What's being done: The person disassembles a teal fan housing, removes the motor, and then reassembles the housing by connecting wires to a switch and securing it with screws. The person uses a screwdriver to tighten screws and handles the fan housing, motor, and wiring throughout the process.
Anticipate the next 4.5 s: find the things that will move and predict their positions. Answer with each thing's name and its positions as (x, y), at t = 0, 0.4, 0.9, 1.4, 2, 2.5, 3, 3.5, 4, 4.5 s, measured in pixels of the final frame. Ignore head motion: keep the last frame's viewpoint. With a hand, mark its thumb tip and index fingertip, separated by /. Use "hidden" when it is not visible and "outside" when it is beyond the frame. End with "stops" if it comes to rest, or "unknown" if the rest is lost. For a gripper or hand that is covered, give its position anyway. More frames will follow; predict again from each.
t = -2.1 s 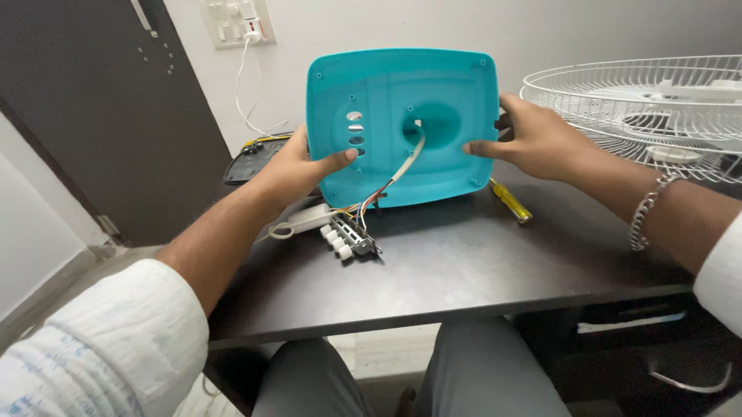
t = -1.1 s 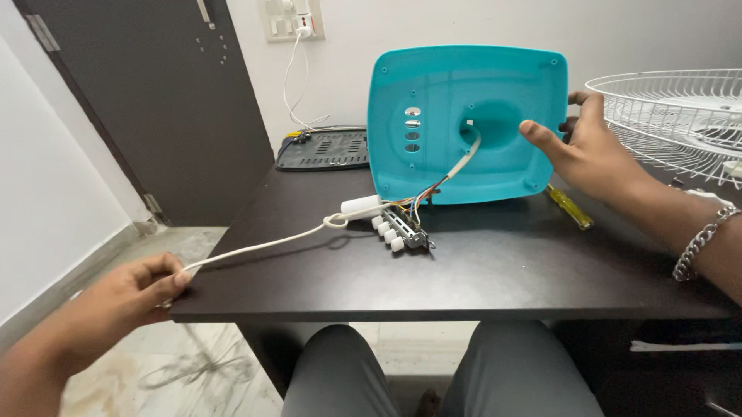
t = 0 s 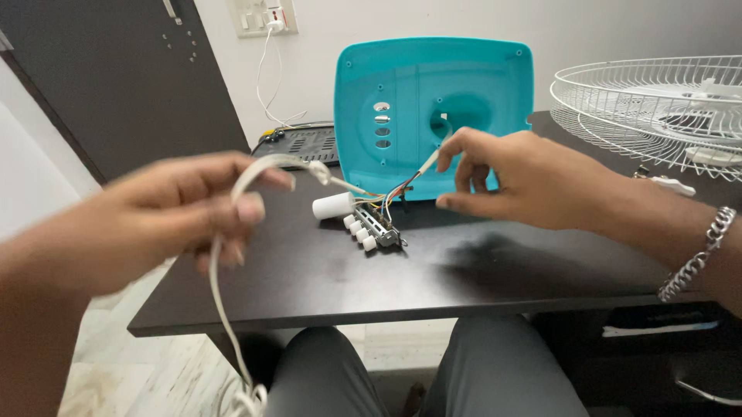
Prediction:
white power cord with plug: (226, 220) (202, 204) (280, 215) (296, 233) (268, 225) (282, 224) (289, 225) (216, 219) stops
black switch with four white buttons: (373, 228) (373, 228) (382, 227) (427, 223) (477, 221) (487, 218) (495, 197) (492, 216) (492, 204) (498, 186)
white cylindrical capacitor: (333, 206) (333, 206) (333, 206) (381, 205) (422, 212) (431, 209) (431, 209) (431, 209) (430, 210) (442, 140)
left hand: (246, 207)/(270, 190) (282, 38)/(271, 59) (343, 56)/(348, 47) (307, 224)/(255, 127) (222, 250)/(246, 212) (315, 172)/(306, 147) (330, 167)/(330, 176) (452, 209)/(458, 185) (429, 237)/(407, 218) (446, 154)/(429, 125)
right hand: (445, 210)/(444, 168) (406, 243)/(413, 219) (400, 244)/(421, 208) (443, 245)/(433, 204) (498, 233)/(472, 198) (479, 239)/(489, 180) (495, 224)/(504, 154) (479, 249)/(493, 172) (485, 217)/(497, 166) (509, 173)/(506, 146)

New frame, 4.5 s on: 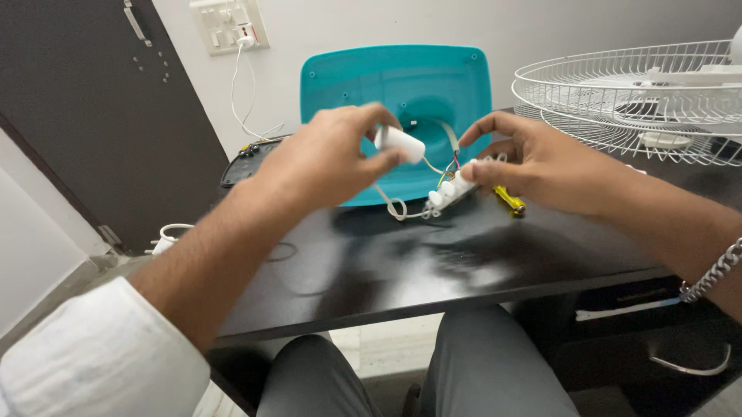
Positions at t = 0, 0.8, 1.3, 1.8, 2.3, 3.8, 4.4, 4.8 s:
black switch with four white buttons: (457, 185) (444, 168) (413, 135) (399, 116) (348, 107) (352, 122) (380, 113) (394, 107)
white cylindrical capacitor: (400, 145) (382, 188) (382, 188) (382, 188) (382, 188) (435, 171) stops
left hand: (404, 158)/(388, 131) (377, 182)/(384, 152) (413, 160)/(400, 115) (389, 123)/(374, 97) (334, 117)/(331, 106) (339, 132)/(331, 116) (354, 117)/(329, 104) (335, 103)/(320, 75)
right hand: (466, 172)/(464, 146) (448, 135)/(448, 145) (442, 123)/(434, 114) (420, 176)/(421, 141) (427, 161)/(442, 115) (438, 167)/(448, 131) (385, 129)/(419, 67) (390, 127)/(404, 123)

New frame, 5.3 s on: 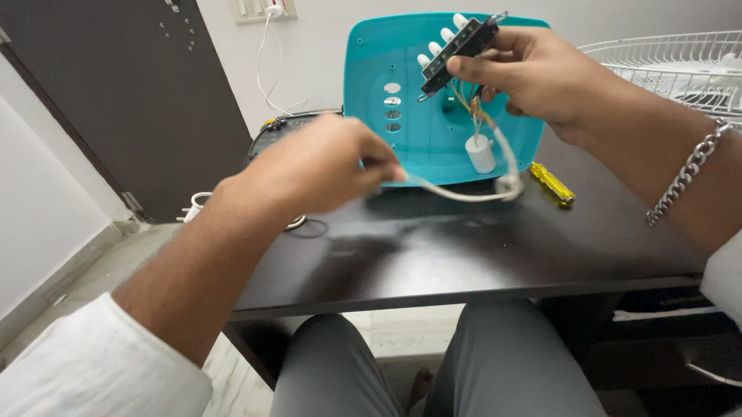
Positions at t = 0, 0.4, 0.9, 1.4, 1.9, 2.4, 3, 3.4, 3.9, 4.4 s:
white power cord with plug: (412, 181) (406, 231) (350, 206) stops
black switch with four white buttons: (458, 54) (420, 77) (404, 108) (406, 105) (395, 110) stops
left hand: (391, 180)/(391, 174) (443, 207)/(422, 196) (379, 103)/(352, 64) (403, 122)/(379, 90) (394, 129)/(373, 94) (392, 125)/(380, 88) (380, 110)/(375, 91) (383, 109)/(373, 88) (384, 111)/(378, 90) (388, 116)/(376, 82)
right hand: (452, 71)/(454, 72) (421, 93)/(418, 85) (404, 123)/(424, 115) (403, 115)/(415, 114) (405, 110)/(411, 102) (403, 117)/(399, 92) (399, 119)/(401, 102) (410, 95)/(412, 80) (414, 101)/(414, 84) (405, 126)/(409, 111)

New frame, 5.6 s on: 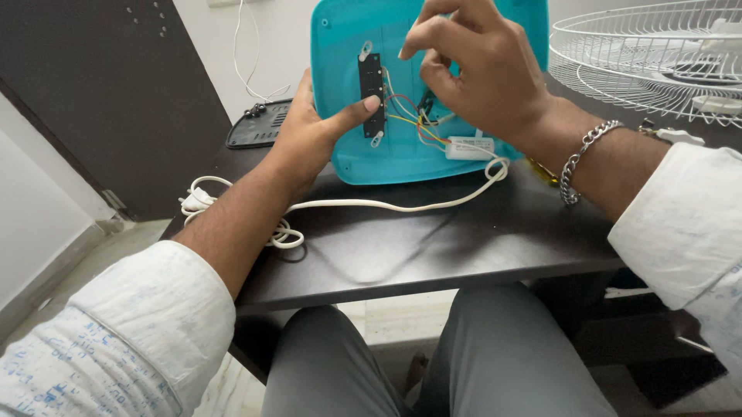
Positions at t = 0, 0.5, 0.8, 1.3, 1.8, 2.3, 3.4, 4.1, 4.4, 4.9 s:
right hand: (433, 52)/(420, 53) (395, 88)/(396, 73) (394, 95)/(392, 84) (395, 97)/(397, 89) (390, 97)/(398, 87) (391, 98)/(392, 86) (386, 98)/(396, 90) (395, 86)/(408, 81) (394, 89)/(412, 88) (401, 84)/(419, 85)

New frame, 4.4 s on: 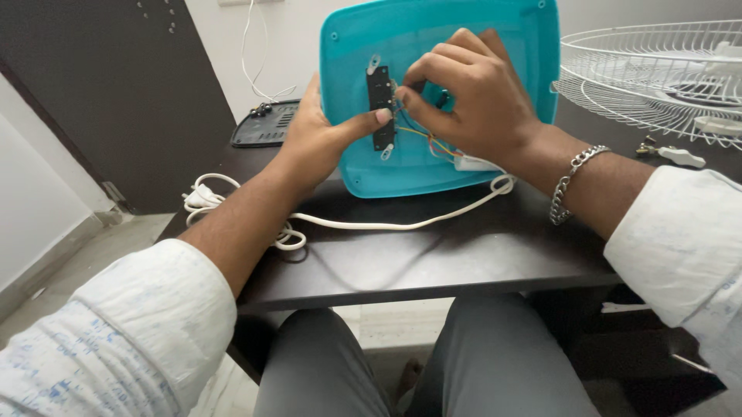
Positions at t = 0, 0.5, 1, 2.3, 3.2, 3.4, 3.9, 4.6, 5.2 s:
teal fan base housing: (439, 95) (445, 95) (446, 93) (429, 100) (427, 101) (430, 101) (432, 106) (419, 149) (454, 102)
left hand: (385, 116)/(366, 73) (388, 118)/(362, 77) (389, 118)/(362, 78) (376, 118)/(352, 75) (377, 119)/(355, 80) (377, 116)/(356, 82) (390, 117)/(368, 82) (394, 128)/(358, 80) (390, 127)/(389, 101)
right hand: (401, 96)/(419, 95) (409, 91)/(426, 93) (403, 86)/(419, 82) (456, 132)/(475, 135) (535, 101)/(546, 106) (477, 76)/(496, 78) (276, 41)/(280, 21) (279, 93)/(267, 95) (296, 137)/(287, 142)

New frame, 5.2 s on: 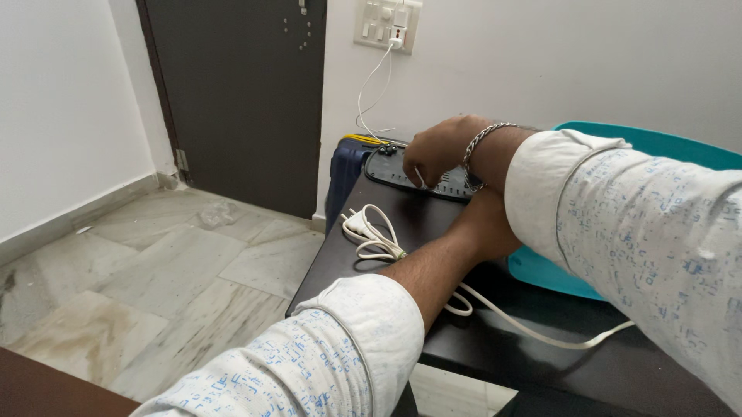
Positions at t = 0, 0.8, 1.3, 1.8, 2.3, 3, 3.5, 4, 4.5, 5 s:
teal fan base housing: (614, 214) (617, 213) (596, 242) (604, 228) (621, 212) stops
small metal screw: hidden hidden (407, 143) (512, 152) (586, 161) stops
left hand: (539, 213)/(541, 188) (544, 221)/(541, 183) (566, 222)/(538, 167) (561, 220)/(538, 175) (565, 212)/(541, 168) (570, 213)/(544, 165) stops
right hand: (434, 187)/(421, 187) (435, 189)/(427, 188) (409, 164)/(403, 154) (521, 160)/(512, 143) (596, 171)/(598, 159) (594, 171)/(596, 155) (587, 173)/(589, 157) (584, 169)/(588, 152) (586, 169)/(591, 156) (594, 169)/(589, 158)

